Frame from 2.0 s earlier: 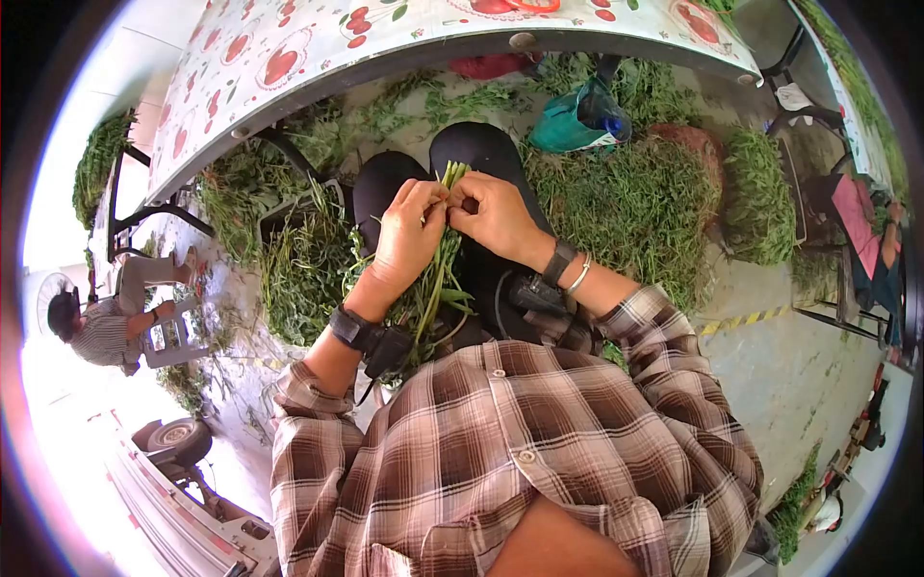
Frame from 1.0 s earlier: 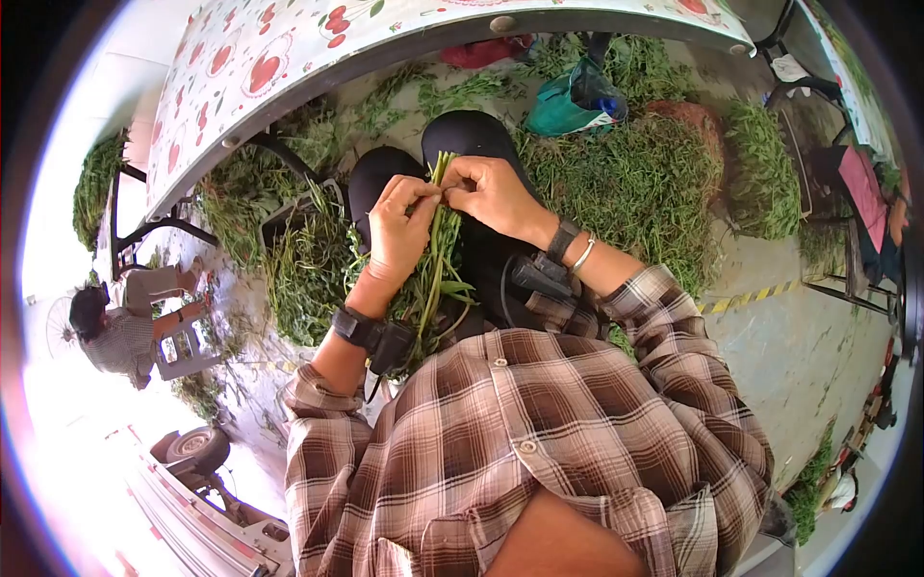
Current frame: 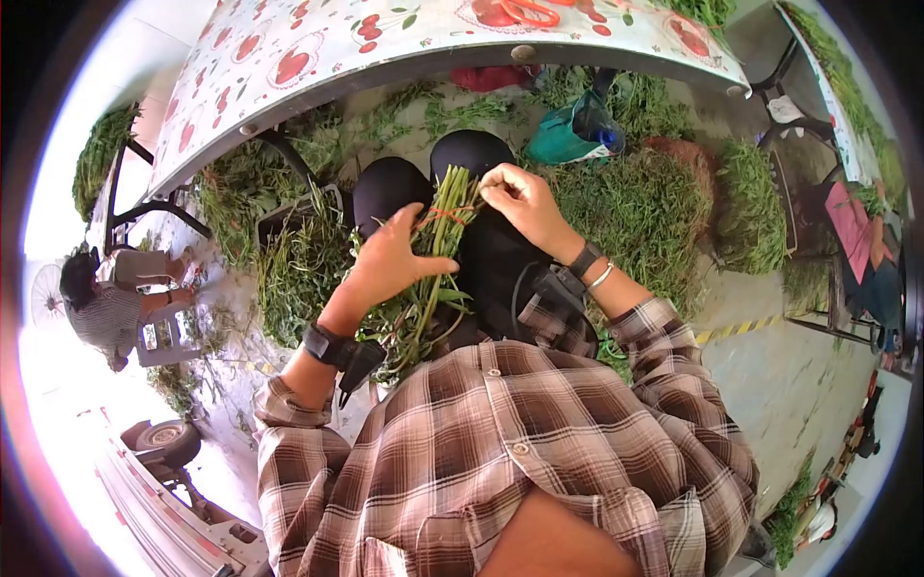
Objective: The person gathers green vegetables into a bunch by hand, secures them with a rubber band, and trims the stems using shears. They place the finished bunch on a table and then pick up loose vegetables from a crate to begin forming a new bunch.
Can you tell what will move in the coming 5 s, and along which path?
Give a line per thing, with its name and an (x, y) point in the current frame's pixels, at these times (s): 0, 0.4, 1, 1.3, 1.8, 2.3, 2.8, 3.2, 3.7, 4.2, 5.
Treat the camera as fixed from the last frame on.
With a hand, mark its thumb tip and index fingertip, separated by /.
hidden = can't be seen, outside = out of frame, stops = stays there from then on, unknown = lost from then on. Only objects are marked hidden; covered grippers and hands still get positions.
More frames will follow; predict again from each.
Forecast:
banded bunch of green vegetables: (427, 271) (394, 247) (348, 130) (375, 155) (357, 170) (355, 186) outside hidden outside outside outside
left hand: (447, 262)/(418, 204) (403, 253)/(395, 202) (325, 117)/(293, 44) (296, 123)/(325, 66) (312, 141)/(301, 113) (351, 164)/(337, 136) (382, 110)/(342, 55) (367, 57)/(350, 21) (365, 60)/(366, 28) (366, 56)/(369, 32) (365, 54)/(361, 25)
right hand: (485, 190)/(489, 194) (492, 174)/(487, 163) (372, 237)/(354, 154) (406, 239)/(386, 189) (411, 185)/(419, 89) (382, 259)/(378, 139) outside unknown

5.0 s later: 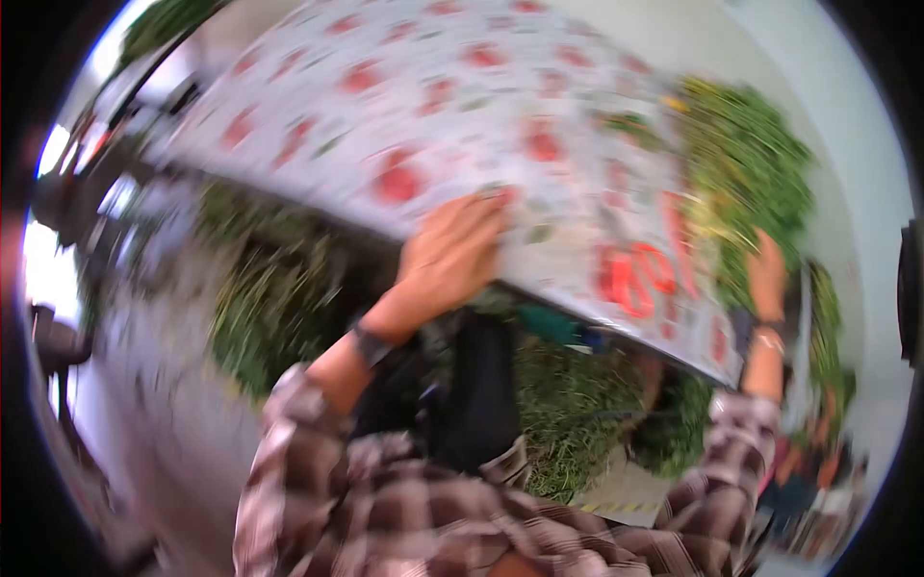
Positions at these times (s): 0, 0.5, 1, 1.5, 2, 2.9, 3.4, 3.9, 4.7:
few leafy green stems: hidden hidden hidden hidden hidden (276, 271) (232, 276) (214, 294) (209, 331)
left hand: (485, 242)/(507, 215) (382, 301)/(383, 272) (171, 362)/(169, 351) (221, 318)/(222, 314) (221, 292)/(213, 289) (276, 272)/(279, 266) (228, 277)/(227, 269) (215, 292)/(212, 285) (206, 316)/(202, 310)
right hand: (751, 256)/(756, 228) (712, 243)/(724, 212) (399, 261)/(400, 236) (396, 213)/(406, 212) (411, 211)/(415, 213) (415, 212)/(419, 212) (407, 210)/(413, 210) (392, 208)/(398, 210) (212, 365)/(210, 356)

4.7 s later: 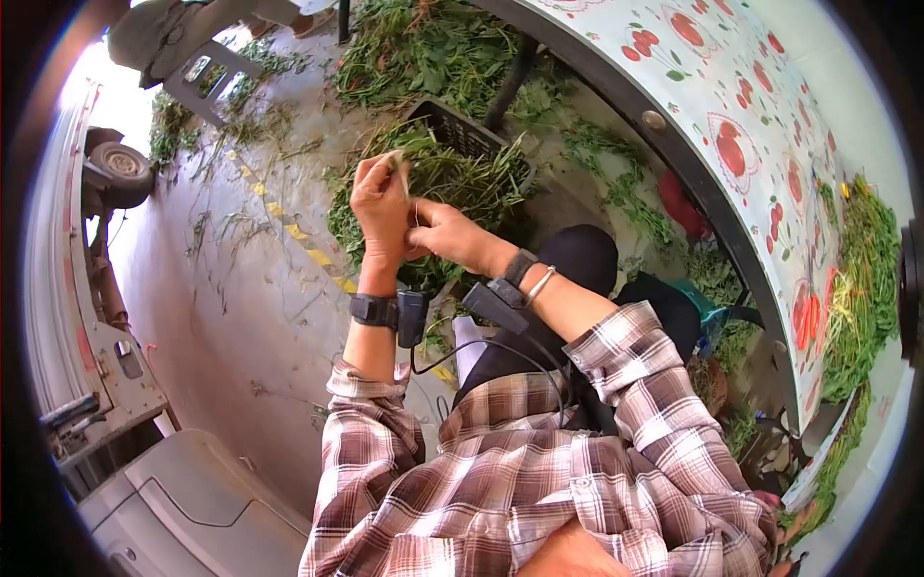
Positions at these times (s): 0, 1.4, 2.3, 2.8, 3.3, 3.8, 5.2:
few leafy green stems: (403, 185) (433, 171) (432, 168) (432, 170) (438, 165) (422, 121) (442, 233)
left hand: (402, 165)/(398, 155) (414, 167)/(418, 152) (413, 168)/(424, 154) (419, 170)/(429, 155) (422, 172)/(436, 154) (404, 129)/(402, 115) (394, 204)/(416, 182)
right hand: (397, 229)/(388, 216) (834, 288)/(836, 276) (850, 261)/(851, 247) (844, 247)/(840, 245) (856, 238)/(857, 239) (875, 212)/(875, 199) (498, 283)/(486, 269)

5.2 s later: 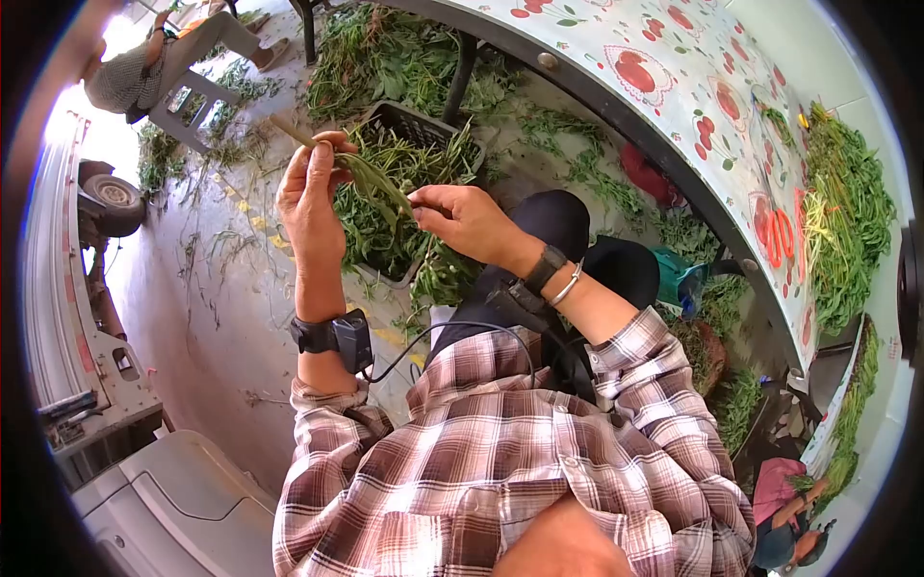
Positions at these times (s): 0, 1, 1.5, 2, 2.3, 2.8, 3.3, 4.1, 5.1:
few leafy green stems: (361, 173) (405, 192) (407, 217) (459, 205) (463, 209) (441, 218) (461, 201) stops
left hand: (316, 147)/(335, 134) (354, 175)/(368, 172) (397, 169)/(408, 178) (463, 183)/(471, 183) (466, 194)/(472, 191) (433, 187)/(445, 193) (448, 195)/(456, 193) (443, 223)/(443, 213) (457, 217)/(447, 216)
right hand: (419, 216)/(411, 209) (442, 198)/(450, 207) (488, 201)/(488, 205) (483, 207)/(481, 204) (474, 221)/(470, 209) (467, 219)/(459, 217) (495, 176)/(479, 169) (514, 163)/(497, 155) (471, 217)/(469, 217)

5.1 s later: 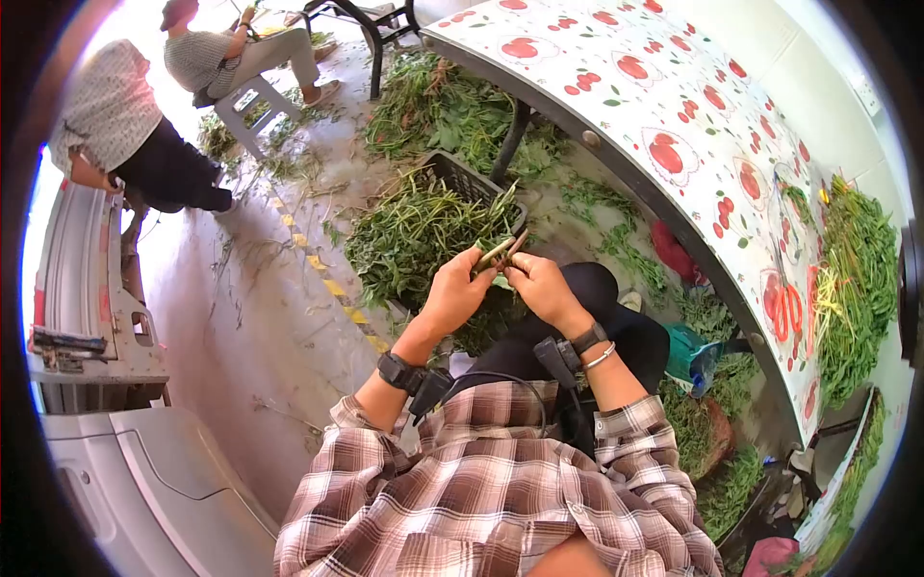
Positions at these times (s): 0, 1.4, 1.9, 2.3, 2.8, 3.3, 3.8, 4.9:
few leafy green stems: (495, 257) (514, 278) (515, 293) (527, 281) (521, 287) (514, 290) (511, 294) (515, 299)
left hand: (493, 270)/(485, 268) (522, 298)/(520, 300) (493, 320)/(489, 309) (480, 285)/(484, 267) (462, 249)/(464, 254) (503, 281)/(507, 274) (439, 255)/(435, 254) (446, 263)/(445, 261)
right hand: (506, 272)/(503, 272) (514, 260)/(487, 260) (552, 241)/(534, 249) (519, 271)/(512, 246) (504, 282)/(491, 264) (499, 294)/(480, 270) (496, 286)/(483, 272) (497, 292)/(485, 287)

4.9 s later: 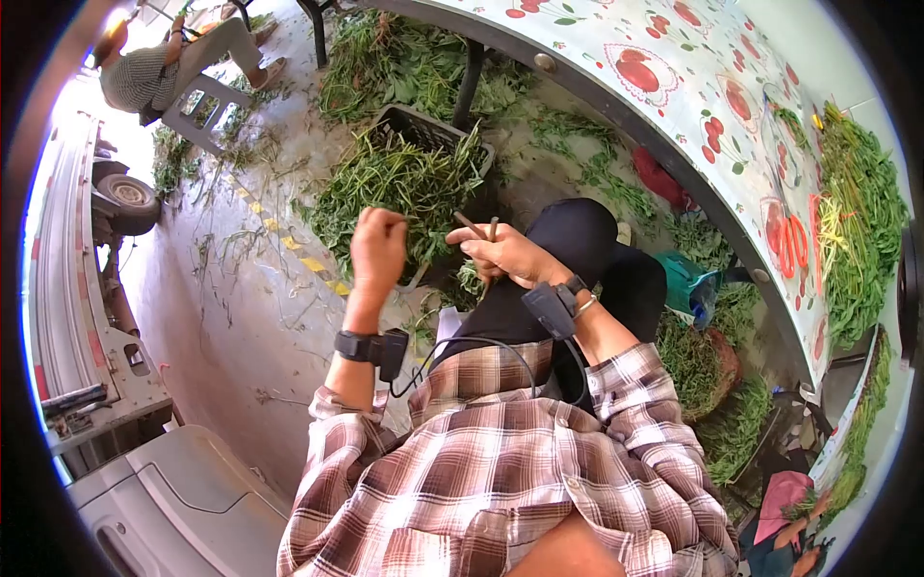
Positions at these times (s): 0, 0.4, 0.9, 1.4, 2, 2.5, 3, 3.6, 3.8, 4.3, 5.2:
few leafy green stems: (484, 252) (479, 257) (487, 246) (488, 234) (487, 220) (484, 221) (481, 228) (501, 241) stops
handful of loose green vegetables: hidden hidden hidden (384, 191) (395, 182) (378, 169) (321, 164) (314, 225) (317, 236) (336, 237) (379, 228)
left hand: (404, 224)/(403, 222) (478, 227)/(483, 205) (434, 201)/(436, 191) (392, 177)/(385, 169) (395, 178)/(392, 163) (378, 161)/(366, 159) (305, 139)/(313, 151) (261, 204)/(273, 207) (262, 220)/(276, 223) (271, 226)/(289, 225) (333, 196)/(347, 201)
right hand: (462, 248)/(450, 244) (454, 253)/(453, 255) (465, 220)/(465, 241) (468, 213)/(465, 231) (463, 209)/(459, 223) (458, 211)/(456, 223) (457, 211)/(455, 222) (478, 215)/(476, 227) (489, 220)/(487, 229) (491, 216)/(487, 224) (492, 213)/(480, 216)

